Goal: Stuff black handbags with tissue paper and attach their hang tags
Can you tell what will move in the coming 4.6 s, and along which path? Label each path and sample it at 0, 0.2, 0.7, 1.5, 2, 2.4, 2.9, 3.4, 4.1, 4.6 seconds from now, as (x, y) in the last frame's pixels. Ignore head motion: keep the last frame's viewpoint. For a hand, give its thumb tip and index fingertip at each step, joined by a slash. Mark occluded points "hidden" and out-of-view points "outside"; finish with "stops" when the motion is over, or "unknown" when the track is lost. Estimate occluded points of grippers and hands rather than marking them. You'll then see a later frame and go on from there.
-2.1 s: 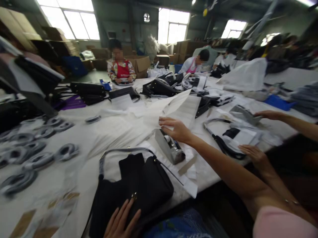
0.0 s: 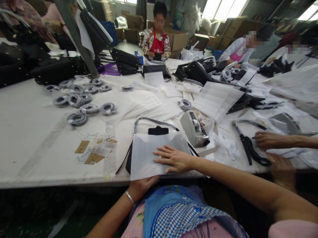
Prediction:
large white wrapping sheet: (159, 155) (159, 155) (162, 155) (162, 155) (161, 154) (160, 152) (159, 142) (159, 139) (158, 142) (158, 145)
left hand: (154, 179)/(162, 174) (155, 184)/(162, 178) (157, 165)/(158, 151) (154, 166)/(157, 154) (155, 166)/(159, 156) (153, 169)/(156, 155) (147, 154)/(152, 150) (154, 146)/(151, 140) stops
right hand: (166, 174)/(155, 161) (166, 174)/(154, 161) (165, 173)/(155, 158) (165, 165)/(160, 162) (166, 162)/(161, 158) (170, 171)/(162, 157) (169, 155)/(164, 153) (165, 144)/(165, 140) (163, 145)/(166, 144) (160, 143)/(165, 142)

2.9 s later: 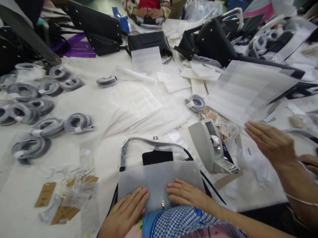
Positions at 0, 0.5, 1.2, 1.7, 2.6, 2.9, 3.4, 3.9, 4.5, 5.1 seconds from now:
black handbag: (160, 190) (160, 189) (157, 189) (157, 188) (159, 186) (161, 182) (159, 175) (160, 187) (159, 185) (157, 181)
large white wrapping sheet: (160, 188) (160, 186) (158, 191) (159, 196) (165, 208) (167, 209) (164, 212) (162, 214) stops
left hand: (143, 209)/(150, 195) (153, 192)/(148, 176) (152, 189)/(146, 177) (151, 188)/(145, 176) (161, 228)/(164, 202) (161, 229)/(164, 203) unknown
right hand: (177, 202)/(169, 198) (170, 187)/(169, 172) (166, 180)/(171, 176) (162, 178)/(169, 174) (163, 179)/(166, 169) (162, 148)/(163, 142) (153, 151)/(154, 147) (163, 197)/(151, 191) (173, 202)/(154, 200) (166, 203)/(154, 196)

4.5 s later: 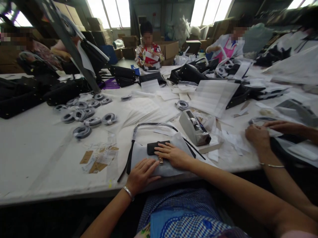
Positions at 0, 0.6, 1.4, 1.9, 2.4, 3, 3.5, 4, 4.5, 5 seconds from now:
small folded white foam pad: (168, 96) (168, 96) (168, 96) (168, 96) (164, 95) (154, 147) (159, 153) (162, 158) stops
left hand: (158, 176)/(159, 161) (161, 177)/(162, 163) (153, 172)/(159, 163) unknown
right hand: (168, 158)/(154, 154) (163, 159)/(155, 155) (158, 160)/(160, 158) (169, 108)/(167, 106) (171, 97)/(166, 94) (160, 149)/(152, 139) (162, 162)/(154, 147) (163, 170)/(155, 159) stops

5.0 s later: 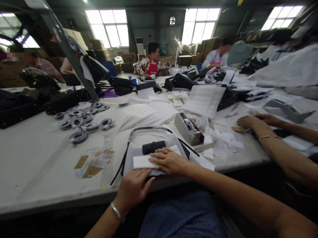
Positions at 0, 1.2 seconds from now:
left hand: (151, 178)/(153, 170) (155, 167)/(159, 156)
right hand: (157, 169)/(149, 160) (179, 166)/(180, 166)

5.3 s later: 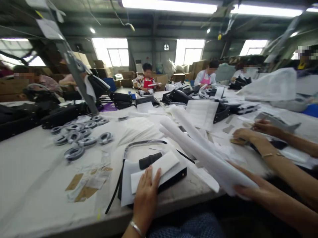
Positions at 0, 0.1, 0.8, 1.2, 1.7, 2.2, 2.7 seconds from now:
bunch of white foam rolls: (205, 151) (169, 128) (108, 140) (109, 140) (116, 137) stops
single white foam roll: hidden hidden hidden (100, 155) (95, 144) (177, 205) (174, 178)
left hand: (149, 184)/(159, 169) (148, 185)/(159, 170) (158, 176)/(160, 169) (159, 178)/(159, 169) (150, 185)/(160, 169) (152, 181)/(161, 168) (158, 185)/(161, 168)
right hand: (217, 168)/(211, 151) (193, 154)/(189, 139) (114, 147)/(115, 138) (109, 156)/(113, 153) (121, 148)/(119, 143) (202, 189)/(194, 186) (175, 181)/(168, 178)

